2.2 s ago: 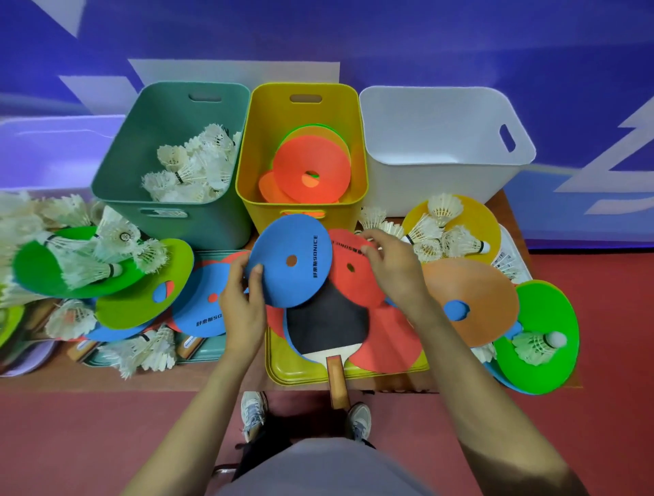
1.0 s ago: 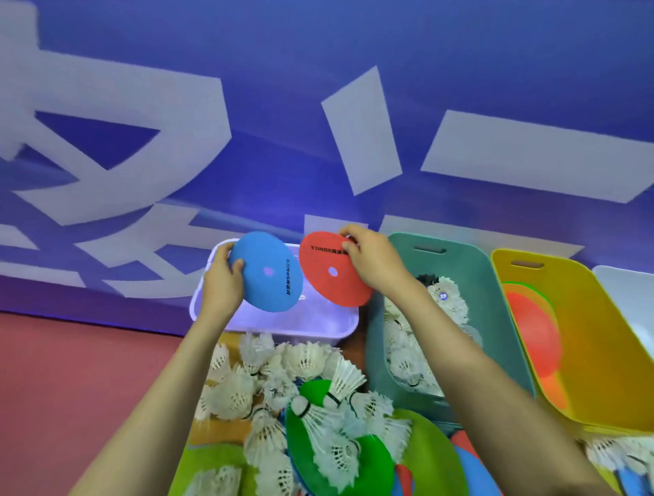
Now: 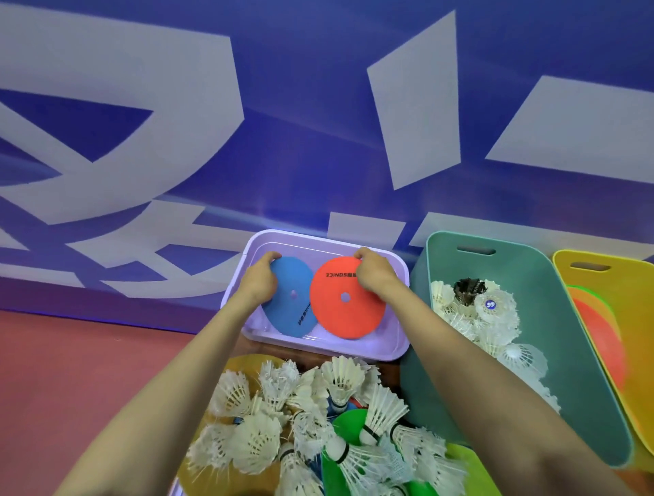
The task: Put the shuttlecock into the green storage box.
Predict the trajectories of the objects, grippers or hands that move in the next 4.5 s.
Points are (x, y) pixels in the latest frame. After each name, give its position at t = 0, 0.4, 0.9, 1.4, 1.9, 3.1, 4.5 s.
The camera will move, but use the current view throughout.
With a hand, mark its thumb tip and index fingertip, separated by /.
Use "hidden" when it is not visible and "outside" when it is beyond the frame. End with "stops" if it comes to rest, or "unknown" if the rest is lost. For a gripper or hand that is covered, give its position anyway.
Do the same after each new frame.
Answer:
blue flat marker disc: (292, 297) (280, 312) (283, 320) (268, 311) stops
red flat marker disc: (346, 298) (343, 318) (339, 321) (346, 320) stops
white feather shuttlecock: (355, 461) (355, 461) (355, 461) (355, 461) (373, 453) (497, 342) (491, 340)
white feather shuttlecock: (415, 446) (415, 446) (415, 446) (415, 446) (409, 460) (529, 349) (532, 353)
left hand: (266, 275)/(276, 255) (262, 289)/(263, 270) (282, 307)/(284, 283) (345, 333)/(342, 316) (356, 460)/(381, 423) (509, 370)/(484, 315) (472, 354)/(468, 347)
right hand: (367, 268)/(355, 262) (352, 302)/(353, 287) (345, 312)/(343, 292) (389, 336)/(385, 313) (426, 481)/(407, 441) (578, 362)/(567, 346) (568, 388)/(539, 368)

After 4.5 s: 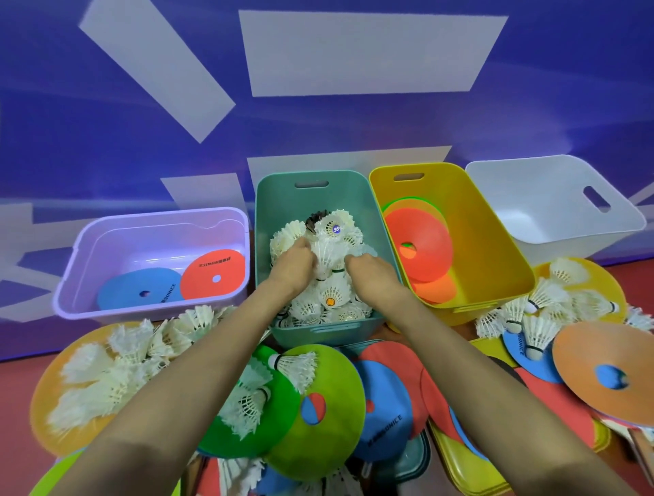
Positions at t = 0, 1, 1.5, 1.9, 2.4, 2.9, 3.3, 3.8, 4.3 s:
white feather shuttlecock: (244, 409) (249, 406) (249, 353) (296, 260) (296, 257) hidden hidden hidden hidden
white feather shuttlecock: (296, 369) (285, 370) (306, 341) (344, 238) (325, 232) hidden hidden hidden hidden
yellow-green saucer cone: (314, 411) (314, 411) (314, 411) (314, 411) (314, 411) (314, 411) (314, 411) (362, 388) (388, 304)
blue saucer cone: (309, 410) (309, 410) (309, 410) (309, 410) (309, 410) (309, 410) (309, 410) (295, 406) (357, 300)
left hand: (309, 271)/(309, 266) (236, 400)/(245, 375) (236, 338)/(238, 339) (273, 247)/(279, 246) (278, 257)/(283, 253) (311, 265)/(309, 240) (300, 413)/(297, 391) (300, 388)/(282, 366) (317, 315)/(307, 331)
right hand: (370, 273)/(355, 265) (307, 370)/(287, 356) (317, 320)/(314, 316) (357, 222)/(357, 218) (341, 242)/(324, 237) (341, 249)/(343, 229) (349, 384)/(360, 367) (383, 348)/(378, 340) (444, 265)/(439, 251)

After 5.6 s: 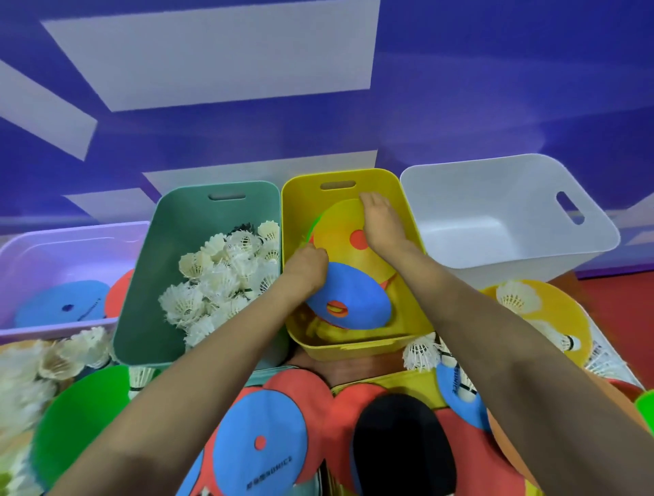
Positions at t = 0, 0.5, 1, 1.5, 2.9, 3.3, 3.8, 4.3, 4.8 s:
blue flat marker disc: (260, 444) (260, 444) (260, 444) (260, 444) (287, 420) (289, 416) (230, 423) (104, 291) (33, 237)
red flat marker disc: (219, 431) (219, 431) (219, 431) (237, 409) (250, 449) (240, 437) (204, 431) (44, 312) (55, 278)
left hand: (311, 261)/(315, 255) (333, 304)/(336, 285) (275, 434)/(275, 408) (259, 441)/(236, 396) (244, 426)/(252, 403) (228, 411)/(228, 380) (195, 394)/(199, 391) (4, 303)/outside (20, 271)/(30, 257)
right hand: (370, 219)/(364, 191) (367, 298)/(361, 275) (321, 431)/(315, 408) (297, 407)/(313, 372) (320, 394)/(314, 387) (322, 391)/(314, 376) (264, 386)/(247, 375) (143, 236)/(117, 221) (65, 211)/(52, 198)

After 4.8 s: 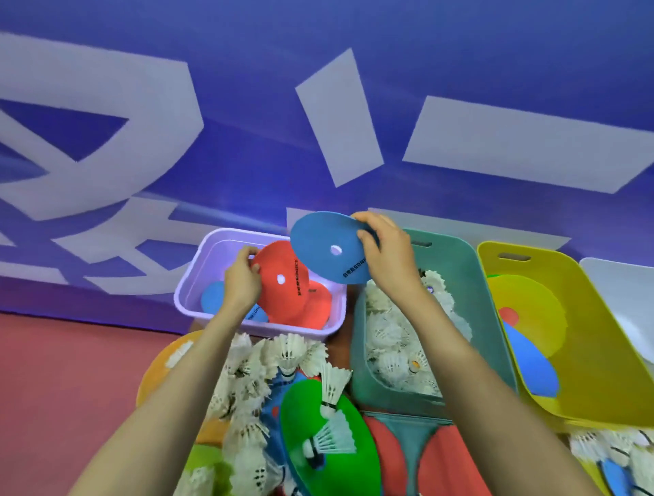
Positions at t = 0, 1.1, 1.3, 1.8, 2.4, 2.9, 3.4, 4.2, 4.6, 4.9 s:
blue flat marker disc: (334, 248) (243, 286) (239, 288) stops
red flat marker disc: (281, 280) (300, 304) stops
white feather shuttlecock: hidden (258, 359) (258, 359) (258, 359) (254, 343) (394, 304) (400, 259) (388, 276) stops
white feather shuttlecock: (289, 353) (289, 353) (289, 353) (289, 353) (291, 344) (443, 311) (464, 274) (439, 268) (440, 276) (440, 276)
left hand: (251, 266)/(257, 254) (221, 273)/(218, 256) (220, 278)/(221, 248) (251, 326)/(249, 310) (245, 345)/(250, 338) (398, 317)/(395, 307) (395, 267)/(406, 255) (390, 280)/(390, 277) (414, 280)/(412, 265) (387, 369)/(383, 353)
right hand: (365, 233)/(352, 219) (262, 290)/(270, 275) (263, 296)/(265, 294) (272, 330)/(267, 314) (305, 351)/(288, 334) (465, 329)/(453, 316) (490, 282)/(478, 269) (446, 284)/(439, 274) (447, 283)/(444, 264) (424, 358)/(415, 332)

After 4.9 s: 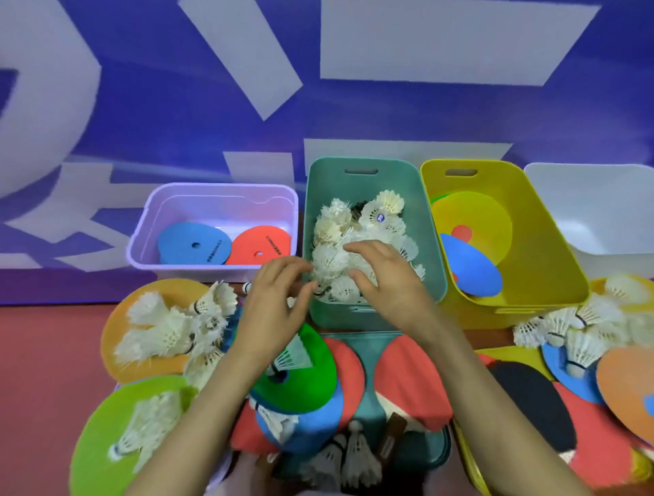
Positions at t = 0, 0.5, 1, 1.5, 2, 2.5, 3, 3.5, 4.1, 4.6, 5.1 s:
pale bluish plastic shuttlecock: (291, 356) (296, 354) (293, 357) (272, 308) (341, 218) (346, 199) (338, 193) (334, 197) stops
white feather shuttlecock: (290, 316) (291, 310) (288, 314) (280, 266) (400, 212) (398, 230) (396, 231) (392, 230) (397, 246) stops
green saucer cone: (293, 369) (293, 369) (293, 369) (293, 369) (293, 369) (293, 369) (293, 369) (293, 369) (293, 369) (286, 363) (290, 334)
blue saucer cone: hidden hidden hidden hidden hidden hidden hidden hidden hidden (279, 374) (297, 322)
left hand: (314, 282)/(311, 270) (283, 352)/(296, 328) (276, 350)/(288, 333) (256, 329)/(250, 325) (339, 238)/(331, 236) (332, 202)/(334, 198) (327, 198)/(334, 197) (343, 215)/(343, 196) (278, 329)/(282, 314) (238, 356)/(245, 324) (237, 324)/(235, 304)
right hand: (350, 268)/(343, 248) (314, 337)/(287, 304) (298, 315)/(285, 297) (292, 281)/(286, 275) (423, 217)/(416, 214) (419, 228)/(409, 226) (413, 230)/(400, 228) (395, 236)/(390, 213) (325, 312)/(318, 295) (325, 368)/(332, 343) (345, 319)/(333, 307)

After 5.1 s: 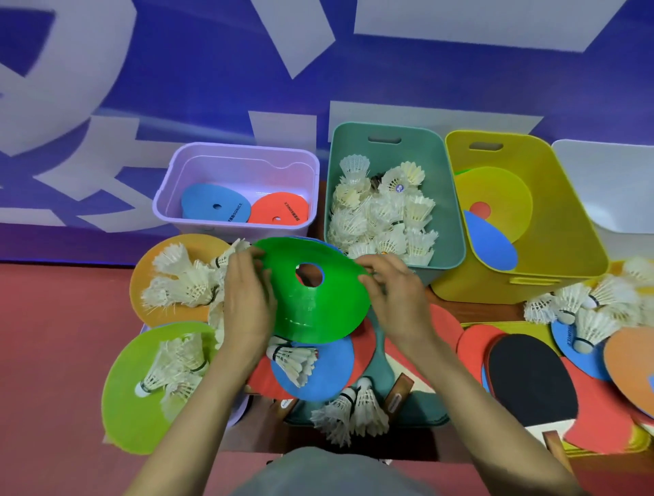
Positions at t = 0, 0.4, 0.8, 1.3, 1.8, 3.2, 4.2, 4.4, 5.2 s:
green saucer cone: (310, 287) (394, 203) (546, 178) (537, 167) (489, 200) (488, 205) stops
blue saucer cone: (317, 276) (386, 210) (502, 221) (501, 239) (498, 245) stops
white feather shuttlecock: (592, 330) (592, 330) (592, 330) (592, 330) (592, 330) (601, 331) (580, 203) (429, 193) (358, 192)
white feather shuttlecock: (643, 273) (643, 273) (643, 273) (643, 273) (643, 273) (641, 275) (607, 192) (485, 171) (417, 191)
left hand: (260, 274)/(259, 255) (320, 196)/(323, 182) (463, 171)/(461, 184) (480, 216)/(474, 216) (475, 219)/(471, 209) (600, 326)/(599, 307) (557, 211)/(568, 208) (420, 202)/(416, 197) (349, 194)/(352, 194)
right hand: (365, 274)/(354, 262) (471, 200)/(469, 181) (628, 180)/(621, 168) (593, 154)/(578, 137) (519, 189)/(521, 152) outside/(645, 282) (631, 214)/(623, 212) (504, 186)/(497, 186) (438, 196)/(426, 196)

